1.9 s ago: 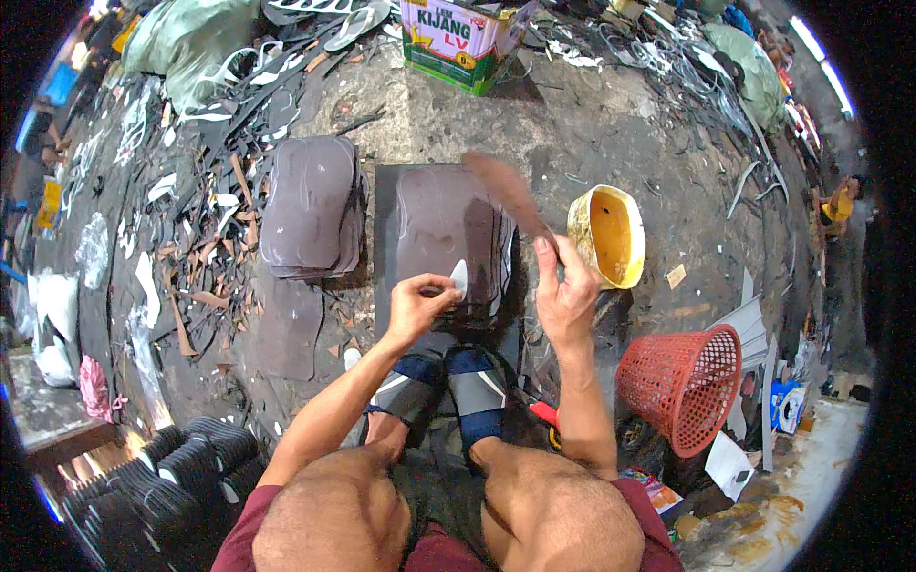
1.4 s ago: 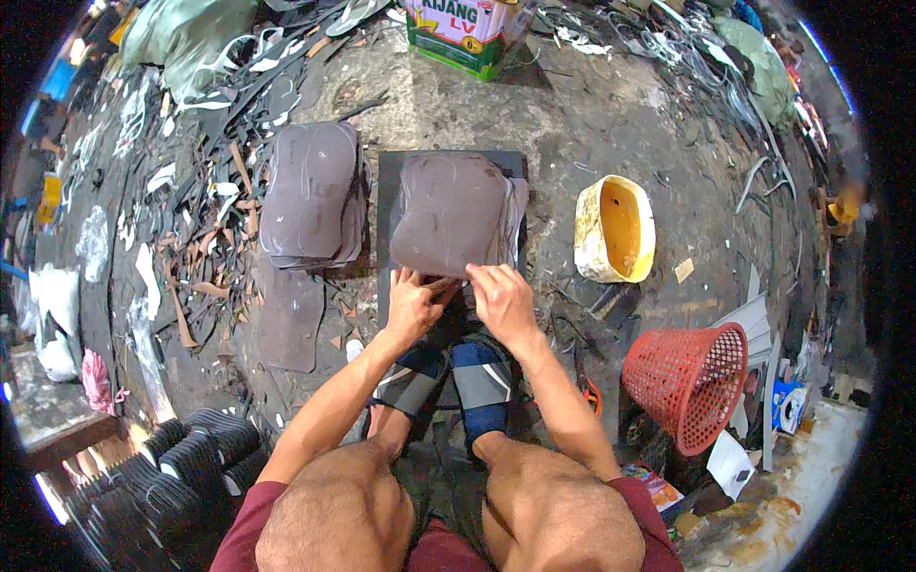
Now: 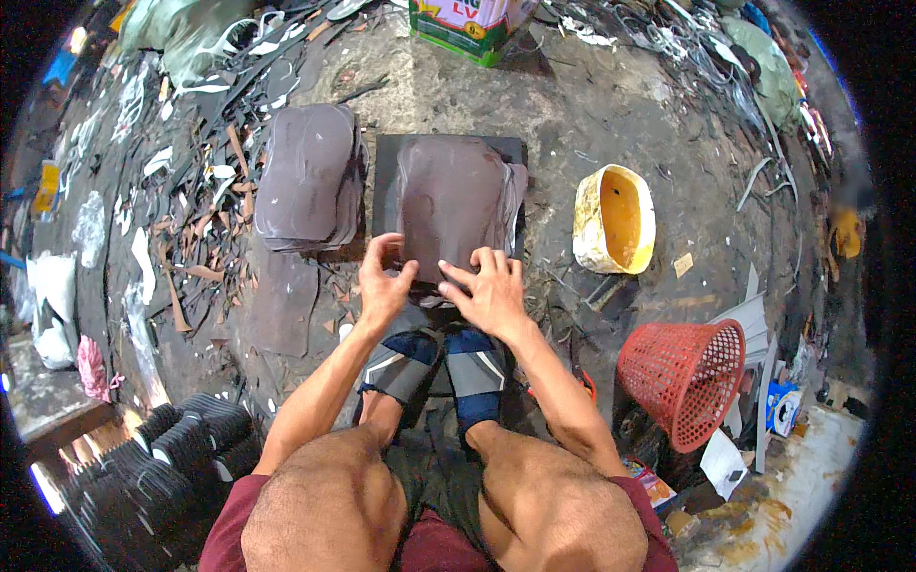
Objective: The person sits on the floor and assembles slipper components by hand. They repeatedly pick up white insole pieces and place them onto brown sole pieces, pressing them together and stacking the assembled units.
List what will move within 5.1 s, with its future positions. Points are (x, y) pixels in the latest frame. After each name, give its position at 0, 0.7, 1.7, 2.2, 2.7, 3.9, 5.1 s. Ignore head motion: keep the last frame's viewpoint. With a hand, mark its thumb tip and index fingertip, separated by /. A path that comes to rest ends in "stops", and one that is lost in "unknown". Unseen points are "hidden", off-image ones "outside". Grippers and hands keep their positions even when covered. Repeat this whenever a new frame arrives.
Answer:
brown sole sheet: (449, 212) (304, 172) (304, 172) (304, 172) (304, 172) (304, 172) hidden
brown sole sheet: hidden (445, 209) (447, 201) (437, 209) (443, 219) (452, 196) (311, 165)
white teardrop insole piece: hidden (348, 341) (421, 279) (440, 266) (456, 255) hidden hidden
left hand: (418, 263)/(403, 240) (355, 351)/(340, 331) (413, 296)/(413, 282) (439, 284)/(441, 268) (448, 277)/(452, 256) (397, 245)/(376, 227) (368, 300)/(362, 291)
right hand: (450, 293)/(450, 255) (496, 259)/(523, 227) (471, 262)/(471, 251) (452, 278)/(451, 264) (484, 241)/(485, 233) (461, 273)/(467, 256) (519, 154)/(523, 146)

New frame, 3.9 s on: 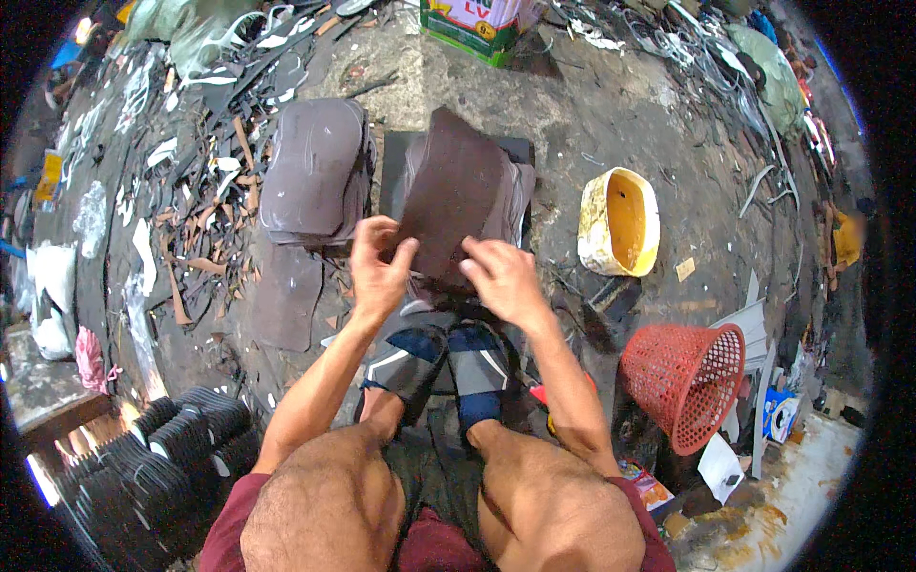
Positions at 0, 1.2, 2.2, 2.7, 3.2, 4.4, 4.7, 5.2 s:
brown sole sheet: (452, 193) (310, 161) (310, 161) (310, 161) (310, 161) hidden hidden hidden
brown sole sheet: hidden (480, 108) (446, 207) (444, 200) (443, 208) (310, 160) stops
brown sole sheet: hidden hidden hidden hidden hidden (472, 216) (496, 126) (439, 205)
white teardrop insole piece: (329, 342) (329, 342) (329, 342) (329, 342) (329, 342) (391, 305) (456, 246) hidden
left hand: (398, 242)/(376, 223) (367, 297)/(360, 288) (445, 276)/(448, 261) (445, 279)/(452, 260) (450, 298)/(443, 284) (378, 318)/(371, 295) (455, 259)/(444, 256) (442, 284)/(446, 265)
right hand: (461, 270)/(467, 254) (523, 152)/(527, 143) (462, 276)/(464, 260) (469, 266)/(469, 257) (462, 283)/(465, 276) (494, 287)/(495, 261) (544, 203)/(539, 193) (464, 270)/(464, 256)

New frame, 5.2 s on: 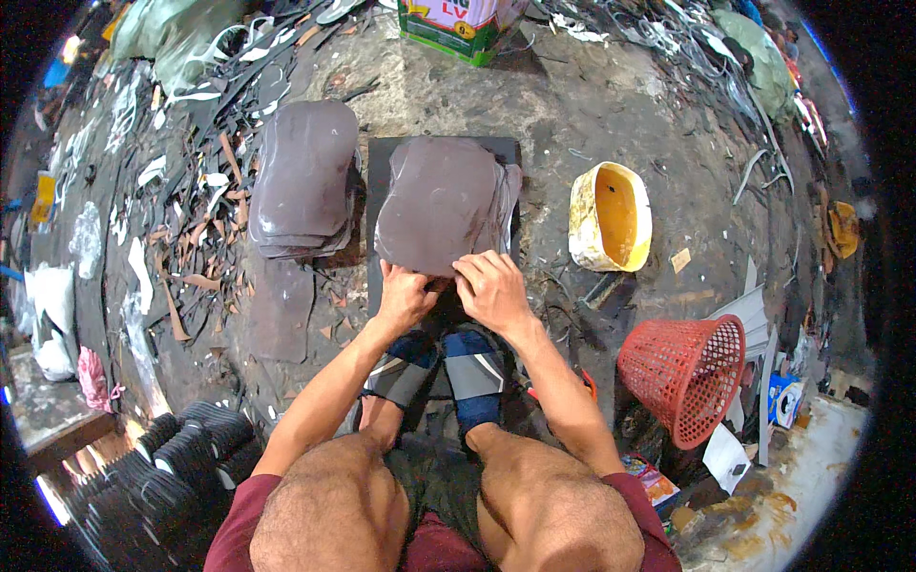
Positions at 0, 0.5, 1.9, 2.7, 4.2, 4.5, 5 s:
brown sole sheet: (437, 209) (436, 207) (303, 172) stops
left hand: (441, 288)/(445, 269) (441, 290)/(443, 273) (304, 280)/(282, 265) (405, 335)/(402, 324) (406, 247)/(407, 239) (432, 243)/(407, 217) (460, 318)/(455, 275)
right hand: (463, 274)/(463, 260) (458, 275)/(461, 265) (594, 353)/(597, 334) (652, 351)/(653, 340) (442, 251)/(458, 193) (467, 241)/(489, 194) (453, 291)/(456, 287)

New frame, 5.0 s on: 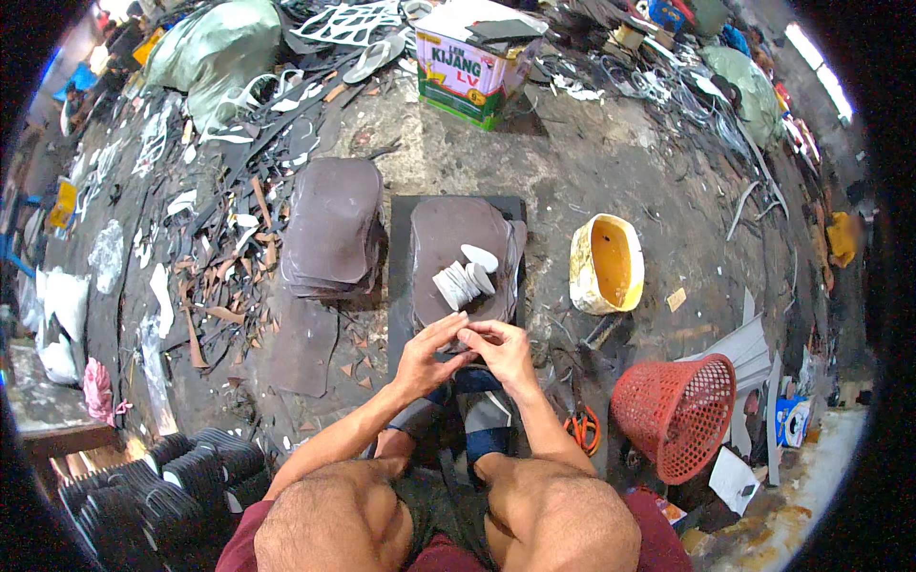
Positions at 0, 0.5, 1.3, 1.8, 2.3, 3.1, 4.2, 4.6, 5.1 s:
small bunch of white insole pieces: (461, 340) (398, 353) (388, 350) (393, 345) (397, 347) (394, 335) (398, 345) (399, 339) (376, 342)
left hand: (471, 357)/(468, 318) (401, 362)/(392, 334) (397, 358)/(382, 338) (402, 357)/(389, 337) (398, 362)/(389, 342) (397, 364)/(379, 341) (403, 370)/(393, 336) (400, 362)/(388, 325) (361, 338)/(365, 323)
right hand: (466, 333)/(468, 330) (408, 353)/(413, 346) (396, 353)/(397, 349) (399, 351)/(399, 344) (399, 352)/(407, 346) (402, 339)/(400, 334) (402, 337)/(400, 345) (397, 332)/(397, 335) (386, 364)/(380, 347)

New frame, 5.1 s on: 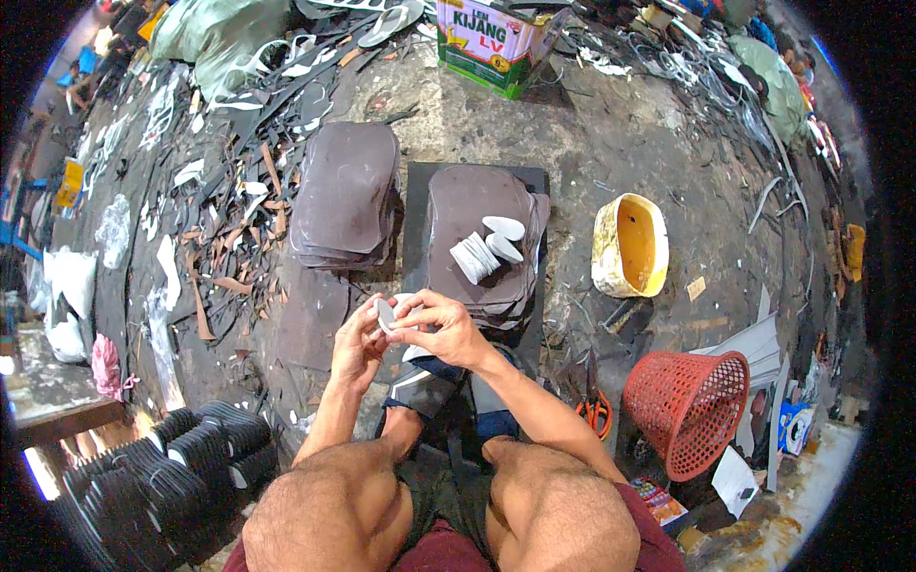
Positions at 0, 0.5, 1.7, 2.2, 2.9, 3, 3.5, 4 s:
small bunch of white insole pieces: (386, 316) (400, 315) (404, 320) (400, 332) (376, 317) (363, 307) (387, 318) (387, 320)
left hand: (371, 311)/(376, 295) (399, 332)/(394, 312) (414, 331)/(392, 302) (402, 329)/(399, 304) (390, 321)/(367, 300) (372, 309)/(356, 292) (387, 323)/(383, 299) (385, 327)/(381, 306)
right hand: (397, 341)/(391, 323) (455, 266)/(457, 258) (424, 303)/(419, 302) (440, 280)/(445, 286) (430, 292)/(428, 294) (414, 315)/(414, 307) (436, 293)/(439, 285) (421, 317)/(427, 310)

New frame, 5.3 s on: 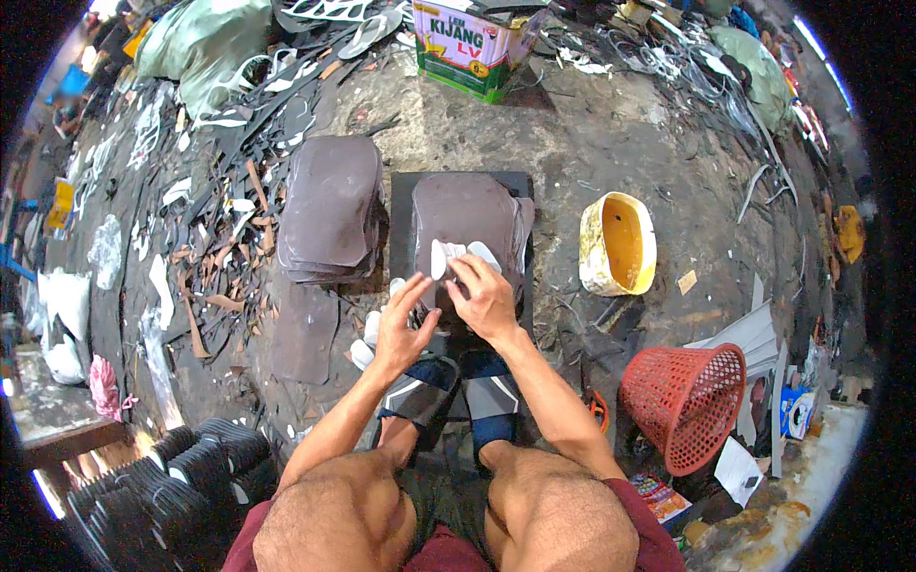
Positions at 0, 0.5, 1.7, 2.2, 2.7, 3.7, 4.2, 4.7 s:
bunch of white insole pieces: (449, 259) (426, 306) (398, 335) (395, 331) (404, 338) (395, 330) stops
left hand: (439, 314)/(429, 275) (439, 319)/(432, 282) (416, 334)/(400, 309) (411, 334)/(401, 307) (419, 340)/(413, 314) (412, 335)/(393, 311) (412, 331)/(396, 306) (415, 334)/(397, 315)
right hand: (447, 286)/(451, 263) (449, 298)/(446, 296) (452, 281)/(451, 282) (428, 306)/(421, 305) (425, 315)/(423, 312) (418, 310)/(414, 310) (420, 319)/(422, 314) (414, 321)/(411, 315)

